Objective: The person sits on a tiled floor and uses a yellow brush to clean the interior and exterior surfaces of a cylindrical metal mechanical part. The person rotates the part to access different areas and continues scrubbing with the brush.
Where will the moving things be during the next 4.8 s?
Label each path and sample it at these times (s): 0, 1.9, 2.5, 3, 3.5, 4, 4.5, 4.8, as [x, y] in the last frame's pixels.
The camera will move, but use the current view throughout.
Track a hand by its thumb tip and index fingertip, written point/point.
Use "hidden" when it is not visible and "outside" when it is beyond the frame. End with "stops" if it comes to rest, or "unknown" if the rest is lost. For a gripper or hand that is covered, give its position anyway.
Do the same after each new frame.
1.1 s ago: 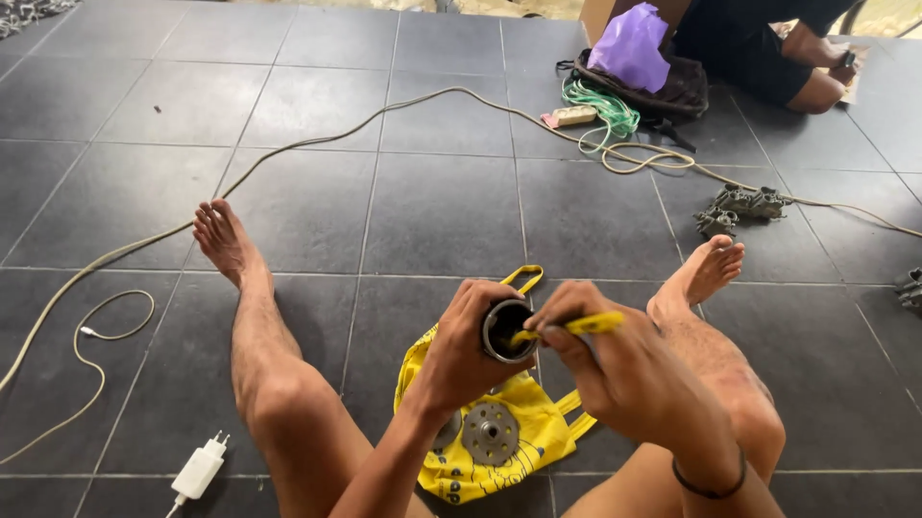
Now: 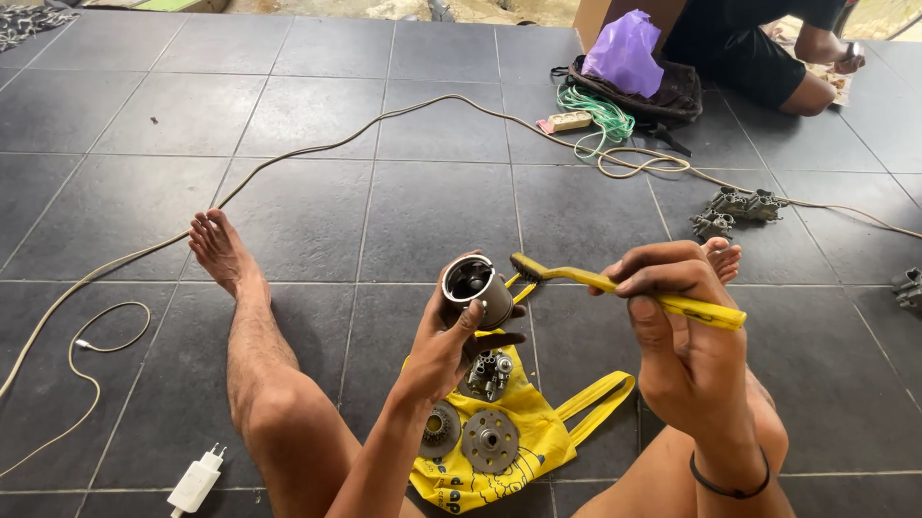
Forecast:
cylindrical metal piston: [477, 291] [435, 304] [415, 300] [412, 297] [407, 296] [402, 297] [432, 334] [468, 341]
yellow brush: [628, 289] [892, 407] [738, 436] [728, 438] [737, 445] [735, 441] [746, 367] [799, 373]
left hand: [478, 303]/[481, 259] [412, 280]/[419, 279] [390, 279]/[401, 277] [388, 275]/[398, 275] [383, 272]/[392, 272] [377, 272]/[388, 272] [389, 299]/[424, 301] [422, 311]/[460, 302]
right hand: [640, 293]/[624, 292] [850, 383]/[873, 370] [696, 425]/[743, 424] [683, 424]/[737, 424] [679, 423]/[734, 418] [677, 427]/[732, 417] [739, 367]/[760, 377] [826, 355]/[786, 367]

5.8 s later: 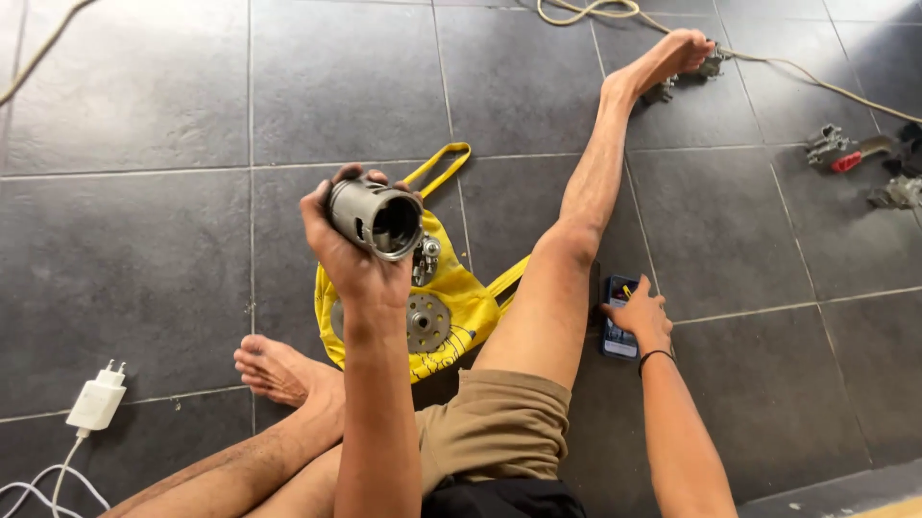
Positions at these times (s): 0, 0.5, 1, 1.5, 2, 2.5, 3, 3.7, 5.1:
cylindrical metal piston: [376, 217] [363, 222] [388, 230] [388, 200] [375, 229] [354, 230] [388, 220] [366, 225] [386, 220]
yellow brush: [631, 295] [630, 294] [668, 267] [570, 297] [425, 316] [412, 319] [454, 287] [436, 316] [428, 316]
left hand: [325, 184]/[354, 170] [317, 189]/[346, 173] [337, 192]/[371, 182] [329, 174]/[360, 170] [328, 180]/[366, 187] [303, 184]/[337, 189] [337, 177]/[372, 181] [316, 182]/[355, 185] [335, 185]/[373, 184]
right hand: [599, 302]/[648, 280] [603, 304]/[656, 282] [655, 269]/[662, 271] [570, 312]/[573, 304] [422, 320]/[400, 300] [442, 333]/[380, 305] [445, 289]/[431, 271] [436, 321]/[410, 301] [422, 329]/[413, 326]

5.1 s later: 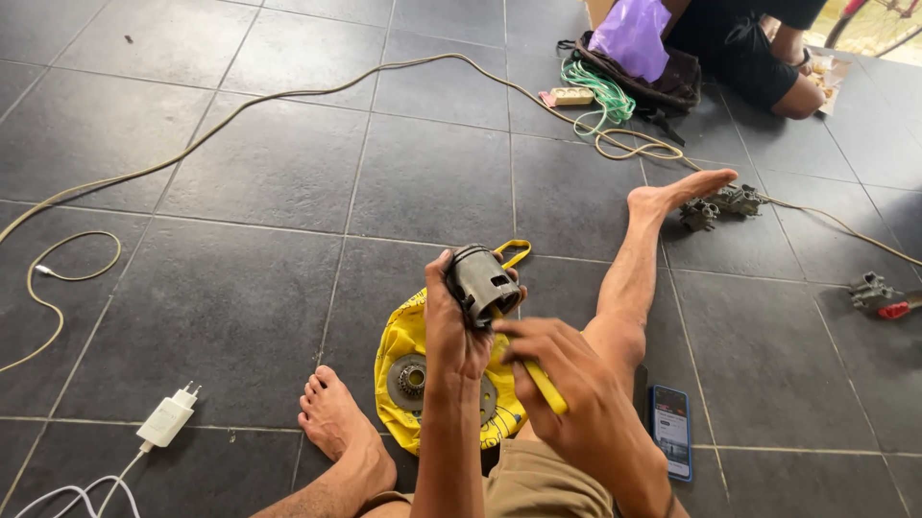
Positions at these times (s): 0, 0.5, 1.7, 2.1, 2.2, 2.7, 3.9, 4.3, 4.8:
cylindrical metal piston: [481, 285] [478, 286] [506, 285] [470, 304] [473, 307] [487, 321] [465, 327] [459, 330] [447, 327]
yellow brush: [524, 361] [529, 364] [576, 373] [525, 374] [526, 370] [555, 402] [513, 400] [504, 387] [498, 401]
left hand: [448, 251]/[476, 255] [440, 253]/[476, 255] [477, 244]/[500, 252] [441, 259]/[465, 269] [444, 263]/[481, 274] [464, 275]/[501, 287] [439, 288]/[476, 297] [434, 289]/[470, 298] [421, 286]/[461, 295]
right hand: [519, 370]/[510, 368] [521, 371]/[511, 366] [577, 378]/[564, 377] [515, 367]/[503, 365] [515, 368]/[506, 368] [545, 391]/[531, 389] [503, 397]/[489, 390] [490, 392]/[478, 370] [490, 405]/[486, 384]

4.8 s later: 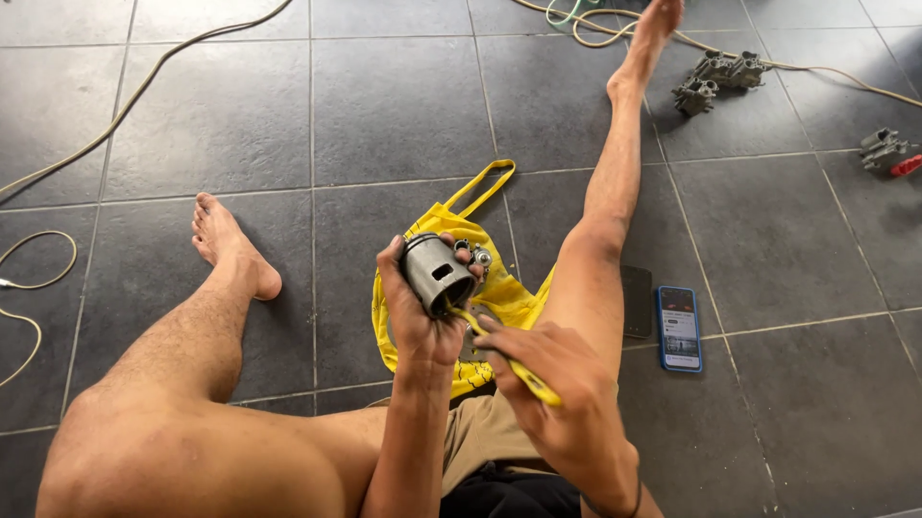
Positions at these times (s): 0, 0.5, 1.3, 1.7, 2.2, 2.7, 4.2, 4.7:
yellow brush: [498, 350] [508, 326] [518, 362] [499, 321] [520, 353] [489, 346] [499, 350] [506, 358]
left hand: [400, 235]/[445, 237] [410, 234]/[446, 235] [397, 236]/[440, 236] [395, 233]/[436, 232] [390, 236]/[424, 235] [399, 241]/[445, 242] [405, 246]/[450, 246] [403, 240]/[447, 238]
right hand: [491, 356]/[483, 333] [495, 339]/[485, 319] [508, 356]/[494, 346] [486, 335]/[466, 330] [486, 346]/[498, 340] [464, 341]/[479, 333] [474, 343]/[488, 341] [476, 340]/[490, 338]

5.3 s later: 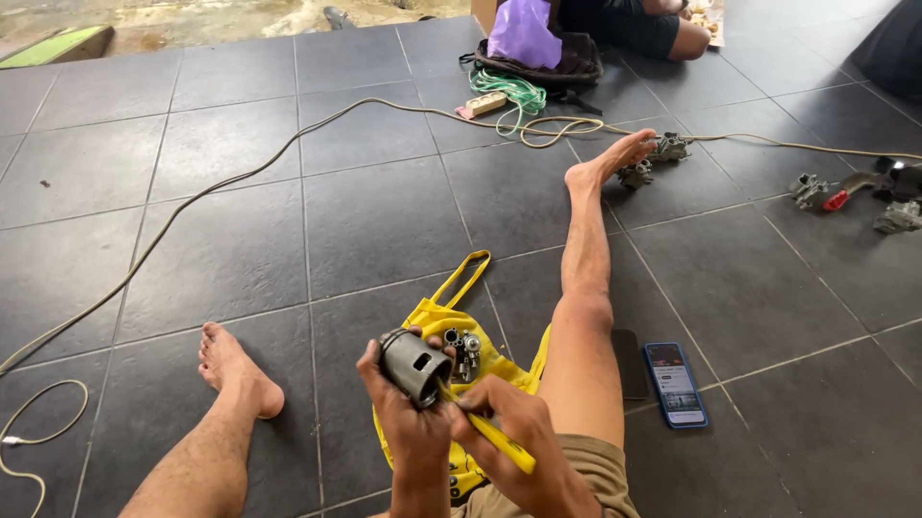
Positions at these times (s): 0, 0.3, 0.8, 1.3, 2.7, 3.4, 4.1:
cylindrical metal piston: [413, 367] [407, 363] [424, 365] [416, 359] [433, 372] [426, 370] [420, 373]
yellow brush: [481, 424] [484, 426] [475, 414] [495, 419] [487, 417] [486, 424] [497, 437]
right hand: [451, 417]/[466, 420] [456, 419]/[468, 419] [448, 406]/[462, 412] [465, 413]/[482, 418] [459, 410]/[475, 413] [459, 418]/[473, 416] [468, 433]/[485, 431]

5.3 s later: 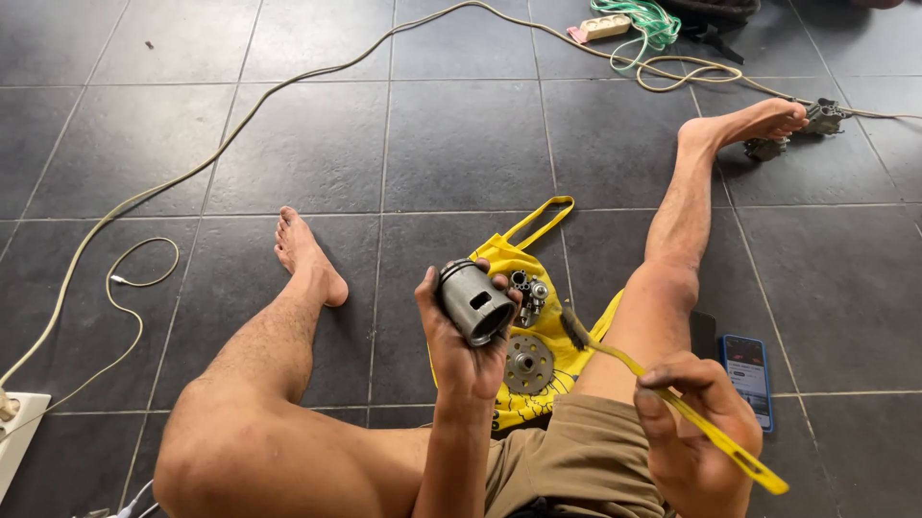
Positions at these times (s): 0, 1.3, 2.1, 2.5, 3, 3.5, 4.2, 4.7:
cylindrical metal piston: [474, 302] [480, 309] [500, 279] [493, 281] [511, 286] [497, 297] [510, 297] [507, 305]
yellow brush: [670, 397] [690, 430] [680, 404] [685, 391] [713, 364] [735, 395] [721, 387] [667, 401]
left hand: [431, 269]/[477, 265] [442, 280]/[491, 267] [462, 270]/[490, 245] [454, 268]/[492, 253] [473, 271]/[517, 268] [459, 269]/[499, 270] [470, 285]/[513, 267] [469, 270]/[507, 273]
right hand: [651, 391]/[651, 389] [688, 428]/[649, 406] [663, 393]/[654, 378] [676, 387]/[673, 378] [692, 354]/[712, 354] [726, 388]/[752, 394] [703, 374]/[727, 381] [653, 394]/[650, 387]

